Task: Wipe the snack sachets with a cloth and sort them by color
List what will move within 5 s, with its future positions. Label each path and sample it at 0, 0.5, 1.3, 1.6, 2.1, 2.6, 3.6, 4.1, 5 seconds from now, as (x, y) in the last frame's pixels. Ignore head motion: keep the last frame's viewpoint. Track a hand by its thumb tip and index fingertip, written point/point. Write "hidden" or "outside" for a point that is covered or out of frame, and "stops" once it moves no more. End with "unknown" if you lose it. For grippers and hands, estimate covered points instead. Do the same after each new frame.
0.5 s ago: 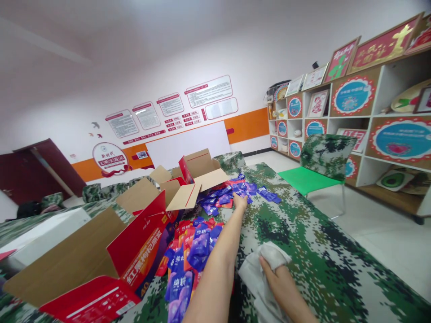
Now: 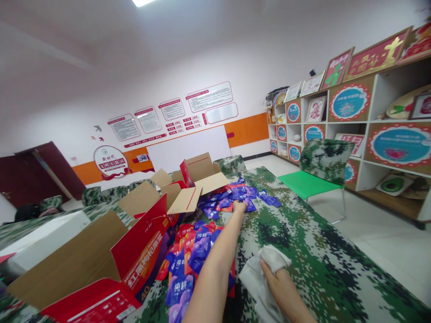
light gray cloth: (261, 280) (273, 291) (278, 304) (276, 297) (272, 296) (271, 306) (292, 277) (289, 286) (283, 280)
purple snack sachet: (248, 205) (252, 217) (262, 249) (255, 257) (246, 249) (249, 245) (232, 243) hidden hidden
right hand: (261, 260)/(259, 256) (281, 247)/(280, 240) (270, 253)/(269, 236) (261, 263)/(257, 243) (255, 269)/(251, 247) (265, 256)/(259, 245) (312, 238)/(308, 234) (303, 239)/(296, 236) (297, 240)/(292, 237)

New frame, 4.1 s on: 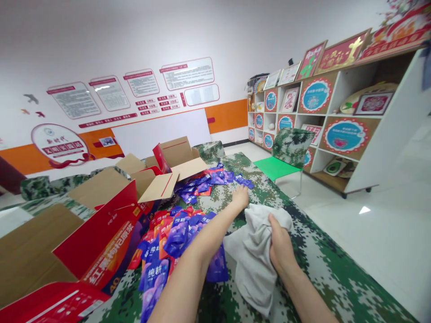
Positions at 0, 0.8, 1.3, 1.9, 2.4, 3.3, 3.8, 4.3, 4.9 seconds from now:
light gray cloth: (256, 254) (252, 250) (253, 256) (254, 256) (250, 273) (243, 265) (235, 252) (239, 261) (234, 241)
purple snack sachet: (245, 182) (245, 184) (241, 199) (230, 204) (228, 241) (222, 224) (218, 219) (202, 224) hidden
left hand: (248, 195)/(248, 188) (253, 189)/(248, 182) (246, 203)/(240, 196) (231, 207)/(231, 204) (219, 224)/(224, 224) (202, 215)/(203, 210) (210, 214)/(214, 213) (198, 222)/(196, 223) (218, 184)/(218, 179)
right hand: (270, 215)/(265, 212) (265, 216)/(262, 213) (265, 218)/(261, 217) (267, 219)/(262, 215) (238, 235)/(230, 227) (243, 237)/(243, 226) (220, 255)/(218, 235) (229, 239)/(227, 230) (229, 241)/(229, 232)

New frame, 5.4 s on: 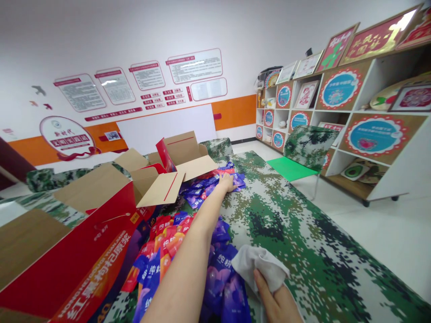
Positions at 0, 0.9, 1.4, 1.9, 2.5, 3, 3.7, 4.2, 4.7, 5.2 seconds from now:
light gray cloth: (259, 267) outside outside (295, 322) (289, 309) (283, 291) outside outside (283, 314) (284, 314)
purple snack sachet: (236, 181) (280, 261) (267, 256) (253, 256) (259, 263) (249, 253) (251, 250) (227, 247) (227, 230) (227, 230)
left hand: (238, 187)/(234, 178) (275, 276)/(266, 255) (258, 262)/(254, 249) (248, 251)/(246, 240) (265, 266)/(269, 253) (247, 255)/(241, 240) (236, 240)/(238, 230) (217, 235)/(221, 241) (215, 229)/(211, 221) (214, 215)/(210, 211)
right hand: (253, 275)/(252, 260) (306, 260)/(293, 242) (283, 267)/(273, 249) (295, 265)/(292, 239) (265, 281)/(258, 254) (263, 285)/(256, 257) (279, 267)/(259, 254) (277, 267)/(262, 261) (289, 257)/(279, 247) (290, 259)/(277, 247)

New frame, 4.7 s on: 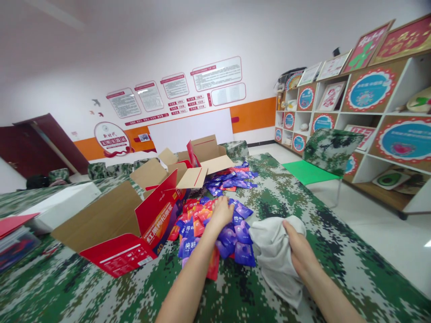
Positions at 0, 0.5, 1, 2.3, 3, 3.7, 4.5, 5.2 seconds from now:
light gray cloth: (276, 256) (276, 253) (277, 257) (275, 257) (277, 241) (278, 263) (270, 255) (286, 247)
purple snack sachet: hidden hidden (221, 191) (253, 217) (260, 227) (263, 233) (222, 211) hidden
left hand: (232, 203)/(229, 199) (231, 199)/(228, 197) (225, 191)/(224, 192) (247, 208)/(236, 197) (256, 212)/(265, 210) unknown
right hand: (283, 222)/(279, 219) (283, 221)/(276, 218) (281, 222)/(276, 219) (271, 225)/(259, 222) (262, 232)/(259, 220) (272, 222)/(263, 216) (273, 224)/(263, 221) (304, 212)/(298, 208)

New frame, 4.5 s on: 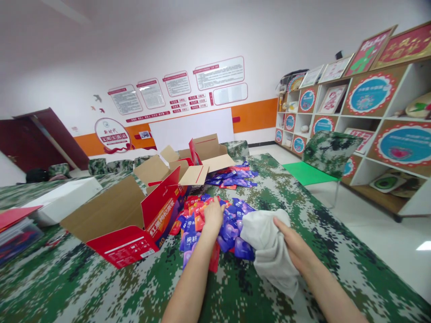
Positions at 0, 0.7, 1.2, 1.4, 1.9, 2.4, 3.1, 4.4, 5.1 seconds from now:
light gray cloth: (269, 249) (284, 242) (280, 239) (280, 239) (281, 242) (282, 254) (276, 249) stops
purple snack sachet: (245, 183) (245, 183) (245, 183) (248, 182) (258, 187) (273, 211) (251, 208) hidden (248, 208)
left hand: (224, 204)/(217, 201) (241, 186)/(241, 183) (245, 186)/(242, 181) (249, 186)/(243, 183) (257, 193)/(256, 191) (271, 223)/(263, 210) (251, 208)/(246, 206) unknown
right hand: (273, 220)/(263, 217) (302, 209)/(297, 205) (295, 210)/(290, 207) (295, 209)/(290, 207) (294, 211)/(291, 205) (280, 216)/(274, 209) (277, 216)/(276, 207) (276, 217)/(276, 208) (281, 215)/(283, 209)

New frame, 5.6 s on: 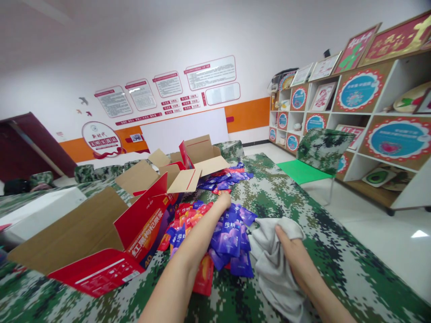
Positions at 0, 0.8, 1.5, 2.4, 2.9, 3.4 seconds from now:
light gray cloth: (276, 263) (275, 264) (278, 266) (283, 272) (283, 279) (281, 267)
red snack sachet: (222, 191) (222, 190) hidden (276, 233) (271, 231) (252, 221)
left hand: (232, 204)/(230, 195) (233, 197)/(230, 194) (232, 198)/(233, 198) (268, 246)/(277, 235) (267, 230)/(262, 223) (247, 219)/(244, 216)
right hand: (279, 225)/(281, 217) (280, 225)/(282, 217) (279, 226)/(280, 220) (286, 229)/(276, 218) (282, 227)/(272, 218) (282, 229)/(281, 218)

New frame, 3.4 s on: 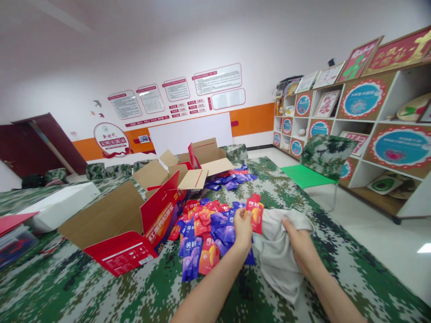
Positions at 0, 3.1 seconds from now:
red snack sachet: (255, 214) (261, 230)
left hand: (250, 212)/(248, 211) (259, 218)/(257, 217)
right hand: (280, 220)/(280, 212) (272, 224)/(271, 210)

